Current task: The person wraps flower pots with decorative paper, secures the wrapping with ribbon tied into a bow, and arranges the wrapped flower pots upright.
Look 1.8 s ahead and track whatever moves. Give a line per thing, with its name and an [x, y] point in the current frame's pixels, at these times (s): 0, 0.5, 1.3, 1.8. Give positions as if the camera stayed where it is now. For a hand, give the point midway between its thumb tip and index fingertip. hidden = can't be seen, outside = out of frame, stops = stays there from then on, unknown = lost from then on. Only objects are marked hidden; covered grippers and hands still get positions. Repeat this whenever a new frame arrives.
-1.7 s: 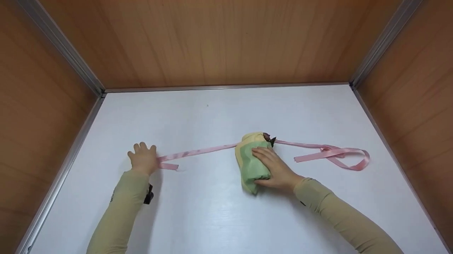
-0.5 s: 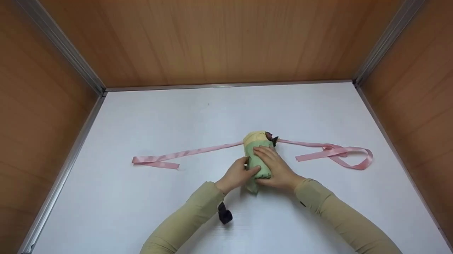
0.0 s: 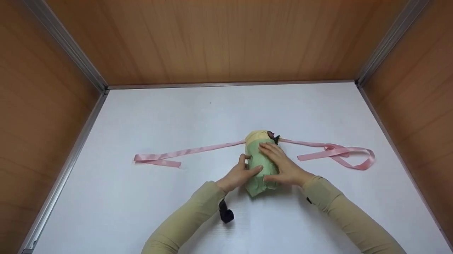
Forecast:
flower pot wrapped in green and yellow paper: [261, 161] [262, 161] [269, 144] [271, 131]
left hand: [254, 163] [252, 163] [257, 146] [259, 138]
right hand: [257, 162] [269, 165] [277, 146] [279, 137]

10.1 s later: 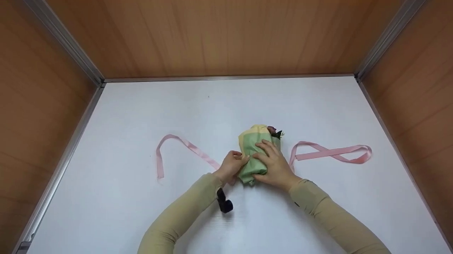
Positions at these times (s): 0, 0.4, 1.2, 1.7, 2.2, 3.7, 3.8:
left hand: [243, 156] [229, 159] [208, 163] [239, 173] [230, 169] [197, 134] [202, 132]

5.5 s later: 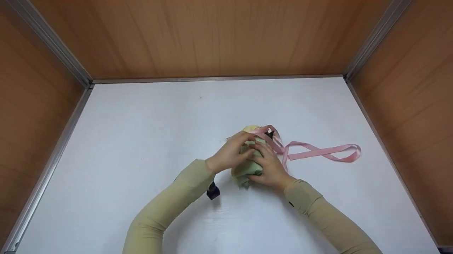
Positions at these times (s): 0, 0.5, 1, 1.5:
pink satin ribbon: [285, 150] [288, 148] [288, 148] [281, 164]
left hand: [253, 145] [255, 162] [257, 165] [256, 166]
right hand: [243, 166] [246, 163] [258, 148] [263, 142]

